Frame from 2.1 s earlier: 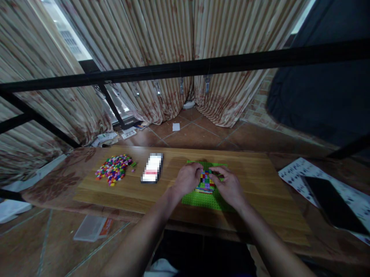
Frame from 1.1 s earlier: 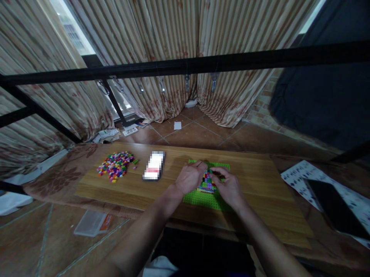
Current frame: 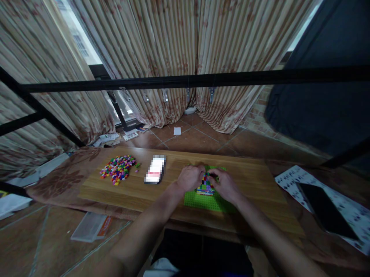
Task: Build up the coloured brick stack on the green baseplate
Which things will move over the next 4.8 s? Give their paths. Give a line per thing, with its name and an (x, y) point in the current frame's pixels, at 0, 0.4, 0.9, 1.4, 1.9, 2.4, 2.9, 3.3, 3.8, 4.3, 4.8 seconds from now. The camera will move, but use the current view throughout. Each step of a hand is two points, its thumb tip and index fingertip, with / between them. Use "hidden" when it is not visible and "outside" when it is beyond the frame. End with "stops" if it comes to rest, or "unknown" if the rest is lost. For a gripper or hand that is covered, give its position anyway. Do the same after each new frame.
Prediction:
small blue brick: hidden hidden hidden hidden (194, 169) (197, 170) (198, 171) (199, 171) (201, 172) (200, 173) (200, 176)
left hand: (202, 173)/(204, 176) (201, 174)/(205, 173) (203, 173)/(204, 176) (203, 173)/(204, 176) (195, 166)/(196, 168) (197, 166)/(198, 168) (201, 170)/(204, 172) (202, 173)/(205, 175) (202, 175)/(205, 175) (199, 177)/(200, 168) (199, 178)/(201, 168)
right hand: (209, 177)/(206, 175) (208, 177)/(204, 173) (207, 172)/(202, 173) (207, 173)/(201, 174) (207, 173)/(202, 173) (207, 171)/(201, 172) (211, 167)/(204, 168) (207, 168)/(201, 169) (204, 172)/(201, 169) (202, 175)/(200, 170) (217, 164)/(214, 163)

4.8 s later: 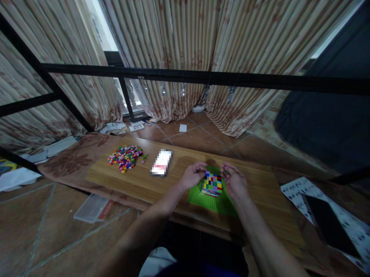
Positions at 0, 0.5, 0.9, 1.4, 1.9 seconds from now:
left hand: (205, 176)/(208, 167) (206, 173)/(208, 169) (207, 176)/(208, 170) (207, 175)/(210, 174) (210, 174)/(210, 175)
right hand: (225, 165)/(221, 163) (207, 174)/(205, 173) (207, 172)/(205, 174) (219, 168)/(216, 171) (208, 198)/(208, 207)

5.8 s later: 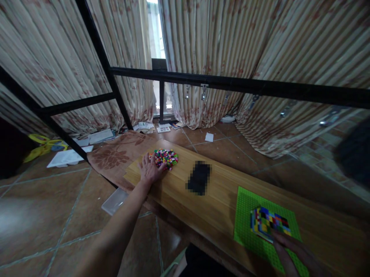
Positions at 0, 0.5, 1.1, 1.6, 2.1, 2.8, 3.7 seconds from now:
left hand: (166, 162)/(155, 153) (162, 156)/(158, 154) (190, 198)/(185, 184) (265, 207)/(261, 198) (269, 209)/(270, 205) (265, 210)/(257, 196) (304, 258)/(294, 213)

